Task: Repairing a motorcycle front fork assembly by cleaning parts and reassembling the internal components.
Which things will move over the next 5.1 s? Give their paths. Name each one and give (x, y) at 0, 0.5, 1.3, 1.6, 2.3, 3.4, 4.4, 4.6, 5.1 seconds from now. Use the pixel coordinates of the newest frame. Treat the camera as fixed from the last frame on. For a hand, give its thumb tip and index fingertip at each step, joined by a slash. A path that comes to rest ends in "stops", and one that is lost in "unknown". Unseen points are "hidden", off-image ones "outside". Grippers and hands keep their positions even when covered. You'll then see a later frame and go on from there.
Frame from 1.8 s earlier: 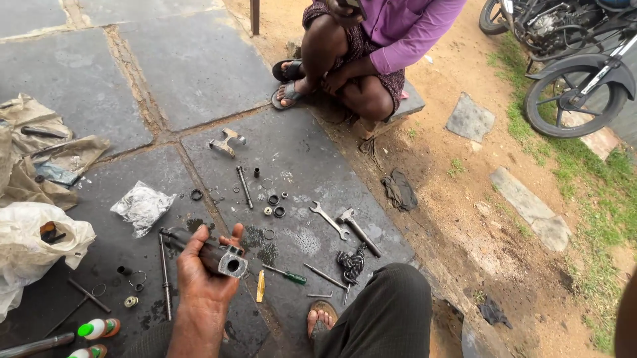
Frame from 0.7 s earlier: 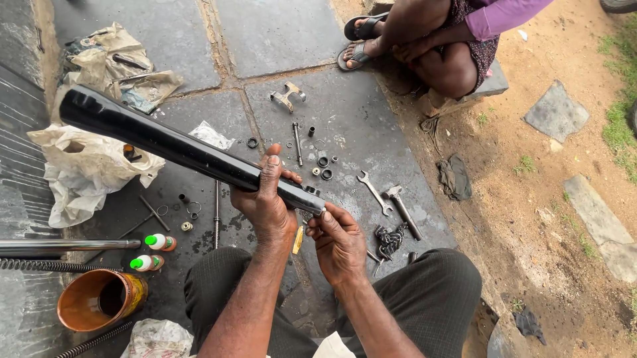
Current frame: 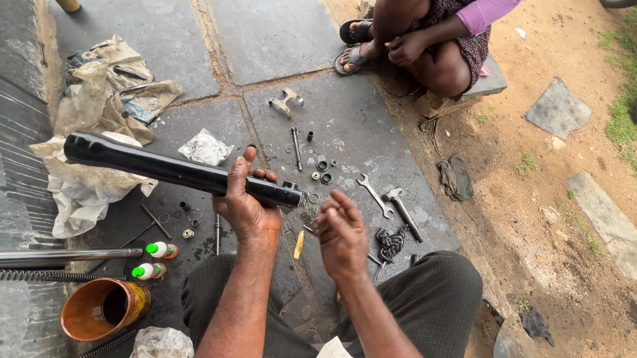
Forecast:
black fork outer tube: (184, 172) (164, 174) (166, 167) (165, 167) (200, 158) (257, 203) (258, 203) (257, 203) (267, 202)
small metal bolt: hidden hidden hidden (324, 213) (372, 192) (352, 207) (386, 194) (375, 193) (338, 219)
left hand: (241, 163)/(227, 160) (253, 165)/(240, 166) (266, 170)/(248, 171) (260, 167)/(239, 161) (268, 166)/(257, 166) (262, 182)/(262, 187) (261, 181)/(261, 187) (262, 182)/(260, 188) (270, 181)/(275, 185)
right hand: (326, 214)/(326, 198) (330, 204)/(299, 202) (315, 212)/(307, 207) (335, 212)/(332, 211) (381, 191)/(379, 188) (362, 213)/(357, 204) (403, 191)/(402, 184) (381, 197)/(377, 188) (344, 231)/(340, 218)

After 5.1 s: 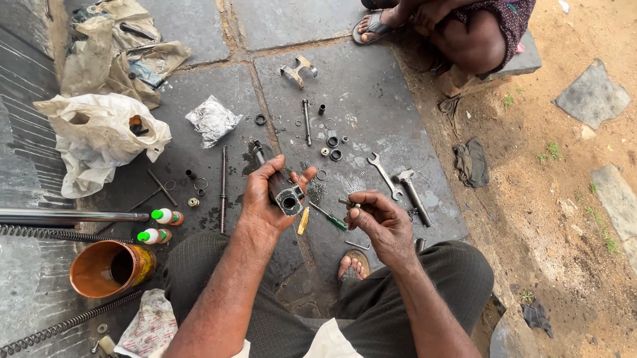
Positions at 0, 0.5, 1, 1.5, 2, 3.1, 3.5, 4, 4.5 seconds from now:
black fork outer tube: (276, 179) (276, 178) (278, 180) (282, 179) (268, 188) (273, 188) (258, 180) (241, 179) (237, 176)
small metal bolt: (349, 203) (345, 208) (333, 216) (315, 212) (496, 203) hidden hidden hidden hidden
dark striped rag: (398, 225) (398, 225) (398, 225) (398, 225) (398, 225) (444, 197) (304, 248) (312, 239) (295, 229)
left hand: (280, 157)/(285, 162) (283, 158)/(283, 163) (282, 159)/(284, 164) (288, 159)/(287, 163) (285, 184)/(287, 189) (276, 165)/(283, 178) (269, 166)/(271, 168) (259, 166)/(262, 165) (261, 166)/(265, 169)
right hand: (354, 216)/(351, 201) (354, 217)/(350, 206) (343, 225)/(335, 209) (319, 229)/(319, 216) (498, 202)/(490, 206) (450, 213)/(448, 203) (320, 231)/(322, 217) (305, 221)/(314, 213) (301, 219)/(307, 209)

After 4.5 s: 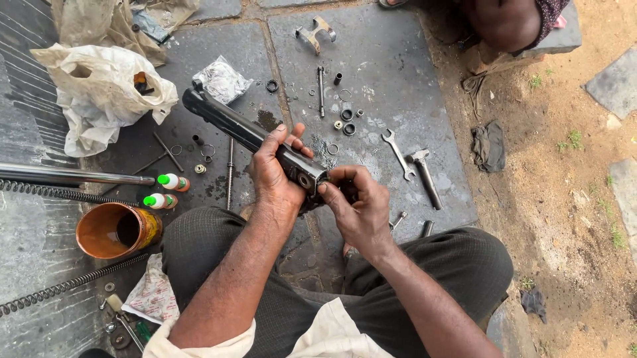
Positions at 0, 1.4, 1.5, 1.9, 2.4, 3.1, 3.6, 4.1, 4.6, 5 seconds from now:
black fork outer tube: (255, 138) (290, 167) (295, 165) (292, 163) (269, 156) (261, 141) (270, 140) (259, 134) (243, 128) (259, 136)
small metal bolt: hidden hidden hidden (381, 142) (372, 163) (361, 186) stops
dark striped rag: (317, 199) (339, 202) (343, 198) (351, 196) (327, 208) (325, 199) (322, 186) (320, 186) (305, 206) (311, 206)
green-handled screwdriver: hidden hidden hidden hidden hidden hidden (371, 202) (376, 202) (340, 204) (340, 209)
left hand: (281, 129)/(284, 133) (304, 147)/(306, 148) (306, 147)/(311, 147) (301, 142)/(305, 146) (277, 135)/(284, 141) (272, 127)/(280, 131) (286, 126)/(293, 126) (281, 123)/(283, 123) (285, 133)/(283, 134) (293, 137)/(293, 137)
right hand: (322, 189)/(328, 179) (345, 181)/(347, 169) (386, 149)/(361, 152) (424, 138)/(388, 135) (366, 176)/(371, 172) (342, 201)/(348, 194) (367, 223)/(368, 193) (363, 230)/(367, 203) (341, 228)/(347, 201) (340, 235)/(344, 205)

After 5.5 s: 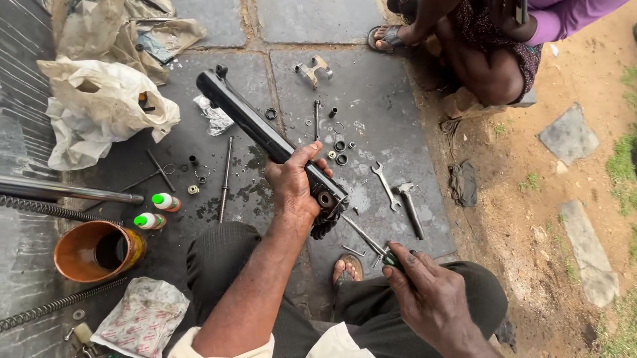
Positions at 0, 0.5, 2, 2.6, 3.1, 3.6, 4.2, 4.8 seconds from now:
black fork outer tube: (271, 141) (266, 133) (288, 126) (316, 117) (352, 93) (315, 144) (359, 112) (316, 111)
dark striped rag: (325, 224) (326, 224) (334, 222) (357, 224) (353, 273) (392, 221) (379, 254) (368, 240)
green-handled screwdriver: (376, 248) (375, 243) (375, 218) (390, 226) hidden hidden hidden hidden
left hand: (314, 146)/(301, 143) (314, 146)/(297, 140) (340, 161)/(325, 141) (367, 163)/(361, 155) (375, 200)/(393, 135) (368, 157)/(356, 153) (362, 220)/(412, 165) (362, 171)/(351, 157)
right hand: (389, 271)/(392, 244) (380, 263)/(383, 240) (386, 242)/(380, 222) (397, 238)/(393, 229) (392, 256)/(380, 246) (400, 239)/(403, 220) (368, 271)/(354, 273) (369, 258)/(358, 263)

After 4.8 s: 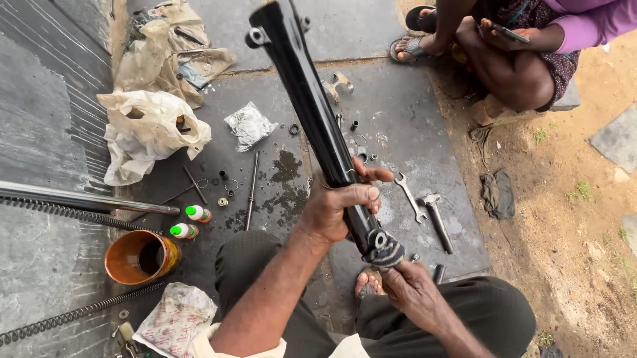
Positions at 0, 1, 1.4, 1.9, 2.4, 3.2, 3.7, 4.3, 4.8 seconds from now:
black fork outer tube: (320, 129) (332, 128) (318, 126) (310, 139) (293, 145) (317, 171) (368, 150) (380, 220) (372, 219)
dark striped rag: (384, 254) (403, 258) (404, 271) (388, 234) (478, 273) (393, 248) (427, 225) (485, 246) (437, 242)
green-handled screwdriver: hidden hidden hidden hidden (519, 325) (418, 255) (461, 247) (559, 308) (490, 305)
left hand: (366, 184)/(356, 171) (379, 179)/(368, 169) (359, 180)/(359, 152) (350, 161)/(342, 149) (323, 139)/(325, 138) (315, 143)/(332, 153) (386, 185)/(369, 165) (382, 220)/(380, 203) (374, 215)/(375, 204)
right hand: (385, 272)/(375, 277) (399, 277)/(391, 277) (404, 287)/(392, 296) (385, 245)/(383, 234) (471, 285)/(480, 269) (398, 263)/(396, 256) (437, 247)/(438, 235) (497, 281)/(511, 258) (455, 285)/(452, 241)

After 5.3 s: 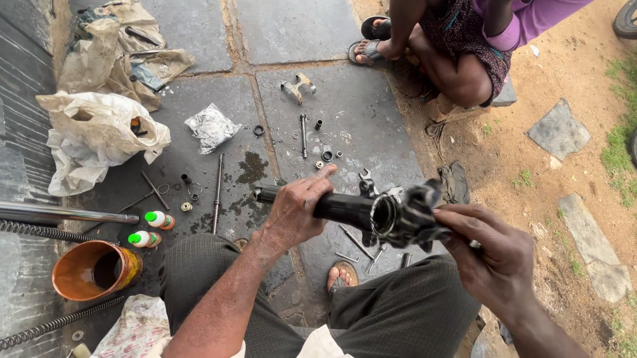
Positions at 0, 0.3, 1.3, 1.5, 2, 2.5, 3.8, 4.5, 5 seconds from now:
black fork outer tube: (328, 206) (322, 201) (324, 214) (327, 221) (330, 224) (322, 216) (322, 211) (318, 205) (330, 213)
dark striped rag: (413, 217) (391, 247) (368, 239) (379, 254) (375, 258) (358, 250) (376, 247) (365, 241) (381, 242)
green-handled screwdriver: (472, 243) (406, 217) (386, 269) (415, 212) (393, 279) hidden (422, 236) (423, 240) (426, 253)
left hand: (325, 204)/(326, 194) (322, 196)/(320, 186) (323, 213)/(329, 200) (324, 216)/(333, 206) (326, 224)/(335, 212) (330, 215)/(335, 208) (327, 209)/(334, 201) (321, 204)/(329, 193) (327, 205)/(332, 200)
right hand: (451, 232)/(446, 218) (429, 232)/(420, 222) (396, 270)/(375, 237) (403, 259)/(391, 246) (414, 256)/(382, 245) (399, 246)/(389, 241) (453, 253)/(414, 224) (474, 270)/(448, 247) (396, 257)/(400, 230)

